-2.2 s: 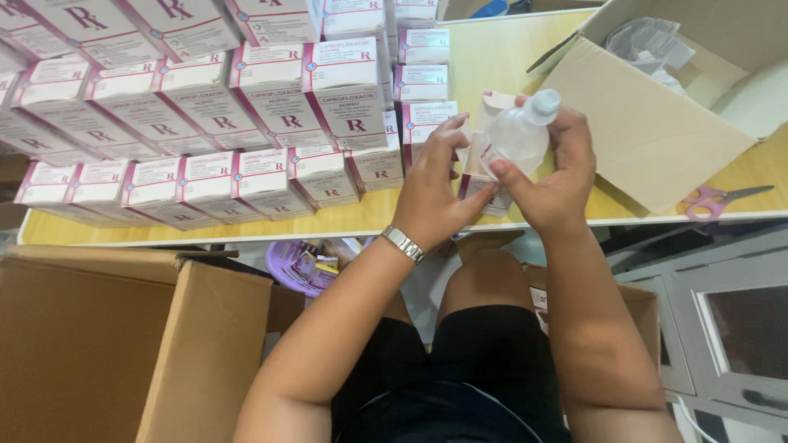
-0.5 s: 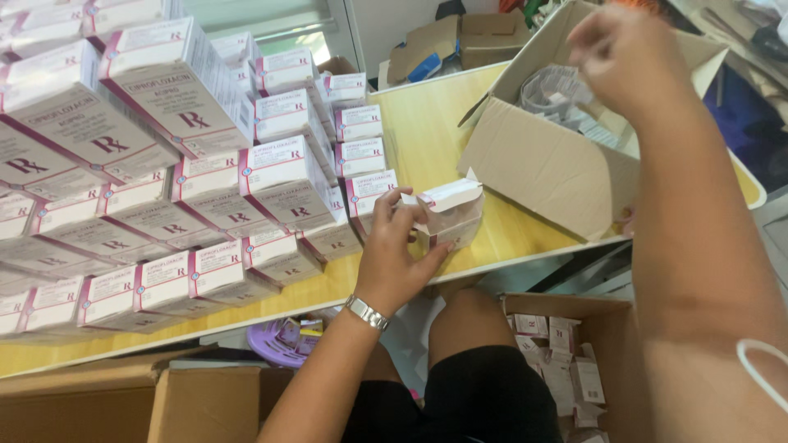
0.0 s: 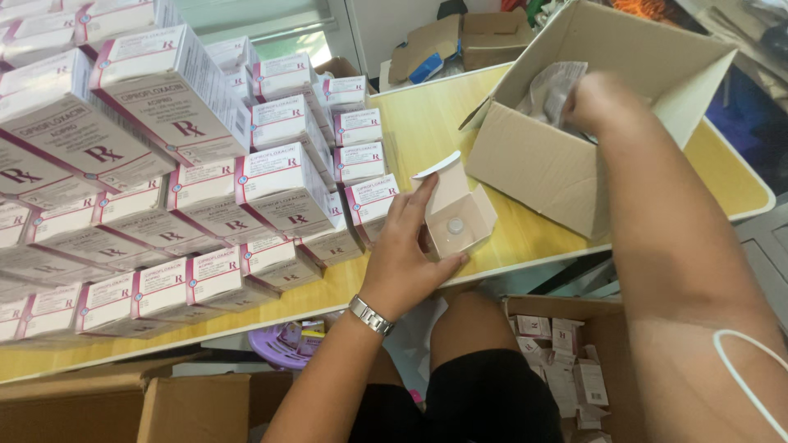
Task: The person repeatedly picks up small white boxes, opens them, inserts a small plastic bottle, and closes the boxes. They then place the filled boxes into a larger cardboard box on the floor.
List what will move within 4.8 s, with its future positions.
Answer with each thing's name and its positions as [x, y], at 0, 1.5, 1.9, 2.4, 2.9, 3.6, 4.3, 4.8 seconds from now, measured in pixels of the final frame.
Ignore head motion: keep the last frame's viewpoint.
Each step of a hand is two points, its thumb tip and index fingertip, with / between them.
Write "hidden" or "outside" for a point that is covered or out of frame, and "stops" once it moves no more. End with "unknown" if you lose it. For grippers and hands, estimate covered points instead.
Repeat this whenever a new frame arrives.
white and pink medicine box: [456, 219] [457, 235] [457, 235] [447, 230] [445, 220] [457, 224] [445, 219] [439, 216]
folded paper leaflet: [563, 94] [470, 222] [459, 214] [447, 209] [448, 205] [454, 213] [450, 215] [442, 219]
left hand: [461, 259]/[432, 174] [435, 244]/[430, 241] [450, 239]/[439, 216] [449, 240]/[416, 201] [458, 247]/[438, 217] [457, 253]/[443, 220] [447, 257]/[419, 200] [459, 260]/[397, 205]
right hand: [570, 119]/[570, 110] [489, 236]/[497, 221] [471, 212]/[470, 204] [474, 221]/[481, 198] [459, 220]/[466, 216] [463, 235]/[468, 202] [458, 240]/[439, 227] [459, 238]/[434, 225]

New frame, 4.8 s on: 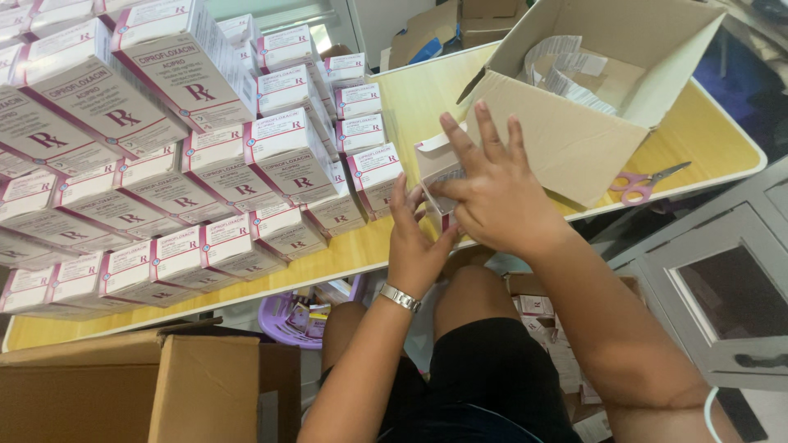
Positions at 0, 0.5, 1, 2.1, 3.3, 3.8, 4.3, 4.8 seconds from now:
white and pink medicine box: [441, 182] [443, 177] [461, 192] [466, 201] [458, 205] [458, 210] [462, 206] [426, 143]
folded paper leaflet: [443, 185] [456, 186] [468, 187] [470, 201] hidden hidden hidden hidden
left hand: [461, 227]/[399, 175] [457, 232]/[424, 190] [455, 231]/[438, 186] [458, 241]/[434, 179] [454, 238]/[431, 198] [455, 243]/[429, 193] [447, 241]/[450, 207] [405, 275]/[357, 254]
right hand: [461, 202]/[436, 191] [464, 203]/[449, 187] [510, 161]/[502, 145] [492, 205]/[510, 173] [471, 218]/[468, 200] [464, 209]/[464, 197] [445, 238]/[464, 206] [404, 191]/[457, 154]

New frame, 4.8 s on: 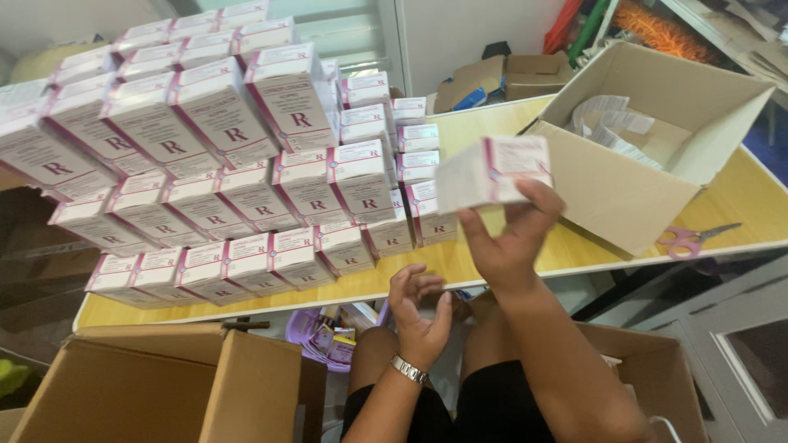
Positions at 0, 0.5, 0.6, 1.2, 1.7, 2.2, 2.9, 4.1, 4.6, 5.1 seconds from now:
white and pink medicine box: [492, 174] [411, 171] stops
clear plastic bottle: hidden hidden hidden hidden hidden hidden [312, 385] [479, 228] stops
left hand: [446, 296]/[407, 269] [441, 307]/[407, 282] [441, 307]/[404, 283] [129, 397]/[152, 318] outside outside [244, 417]/[275, 333] [596, 348]/[601, 335] [560, 301]/[564, 297] [561, 307]/[572, 313]
right hand: [462, 215]/[515, 186] [422, 217]/[464, 153] [419, 231]/[465, 171] [211, 439]/[170, 380] outside outside outside/[321, 405] [649, 325]/[647, 313] [568, 388]/[578, 388] [551, 386]/[557, 380]

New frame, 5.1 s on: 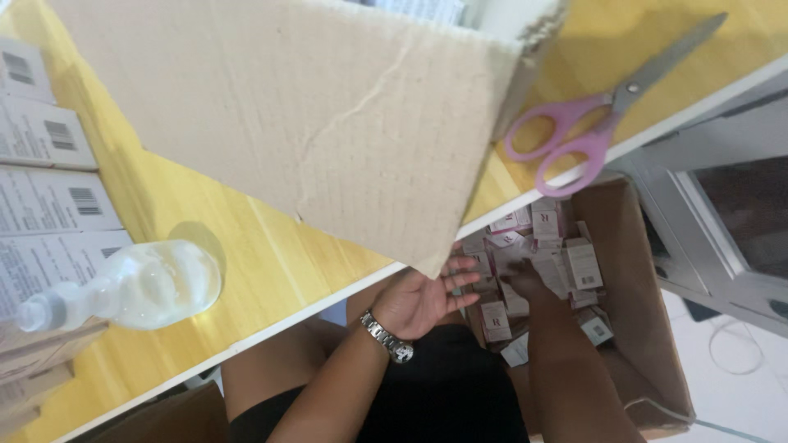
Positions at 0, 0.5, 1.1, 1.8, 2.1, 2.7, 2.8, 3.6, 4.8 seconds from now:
white and pink medicine box: hidden hidden hidden [568, 224] [473, 399] outside outside outside outside
left hand: [434, 256]/[460, 245] [435, 250]/[454, 239] [430, 247]/[455, 236] [435, 253]/[438, 224] [402, 324]/[471, 260] outside/[370, 344] outside/[362, 346] outside outside
right hand: [492, 269]/[501, 254] [486, 309]/[493, 272] [478, 292]/[488, 269] [607, 253]/[627, 257] outside outside outside outside outside

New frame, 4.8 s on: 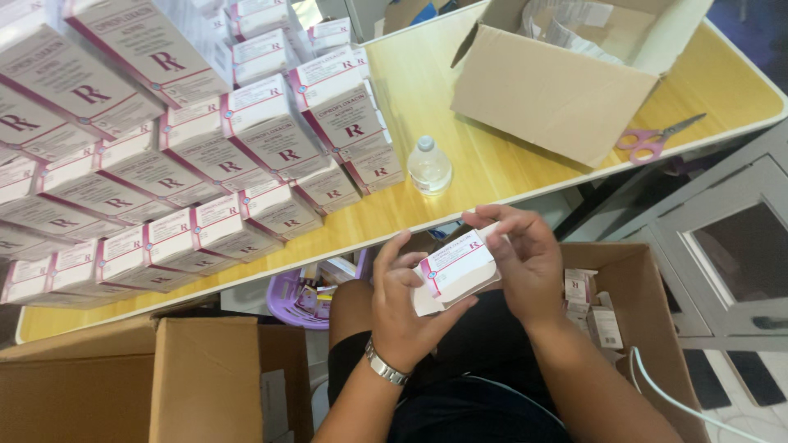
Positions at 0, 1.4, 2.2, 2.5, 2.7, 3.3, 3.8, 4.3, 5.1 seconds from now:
clear plastic bottle: [430, 166] [430, 166] [639, 151] [558, 122] [566, 129] [412, 220] [402, 202] stops
white and pink medicine box: [458, 268] [385, 230] [472, 152] [481, 148] stops
folded paper leaflet: hidden hidden hidden hidden hidden hidden hidden [548, 39] [403, 249]
left hand: [469, 300]/[414, 276] [392, 269]/[348, 213] [470, 191]/[405, 127] [481, 201]/[411, 132] [478, 228]/[413, 164] [375, 295]/[356, 303] [361, 302]/[362, 305] [400, 278]/[380, 288] [415, 352]/[306, 255]
right hand: [489, 236]/[493, 225] [444, 252]/[466, 186] [590, 173]/[733, 139] [535, 156]/[632, 83] [565, 138]/[648, 61] [404, 244]/[445, 182] [422, 230]/[429, 201] [536, 25]/[527, 14] [416, 210]/[430, 206]

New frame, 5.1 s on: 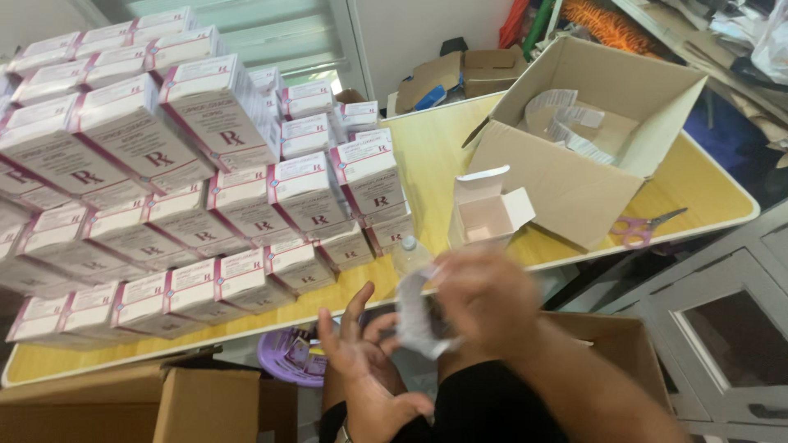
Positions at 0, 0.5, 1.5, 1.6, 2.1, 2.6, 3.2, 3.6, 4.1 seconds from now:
clear plastic bottle: [411, 257] [411, 257] [405, 266] [405, 270] [413, 268] [418, 270] [638, 222] [483, 205] [463, 199]
white and pink medicine box: [485, 215] [485, 215] [485, 215] [485, 215] [485, 215] [485, 215] [501, 216] [467, 229] [463, 227]
folded paper leaflet: [417, 313] [379, 272] [406, 288] [408, 291] [416, 291] [421, 291] [605, 231] [472, 227] [461, 223]
left hand: [423, 411]/[324, 310] [366, 297]/[368, 280] [405, 291]/[384, 247] [423, 294]/[384, 249] [408, 309]/[390, 270] [412, 322]/[404, 285] [512, 256]/[492, 194] [491, 239]/[449, 206] [493, 238]/[441, 182]
right hand: [430, 278]/[444, 277] [423, 269]/[419, 270] [427, 260]/[420, 234] [428, 259]/[420, 246] [404, 306]/[436, 263] [411, 289]/[439, 259] [604, 265]/[643, 209] [482, 232]/[505, 188] [474, 221]/[486, 183]

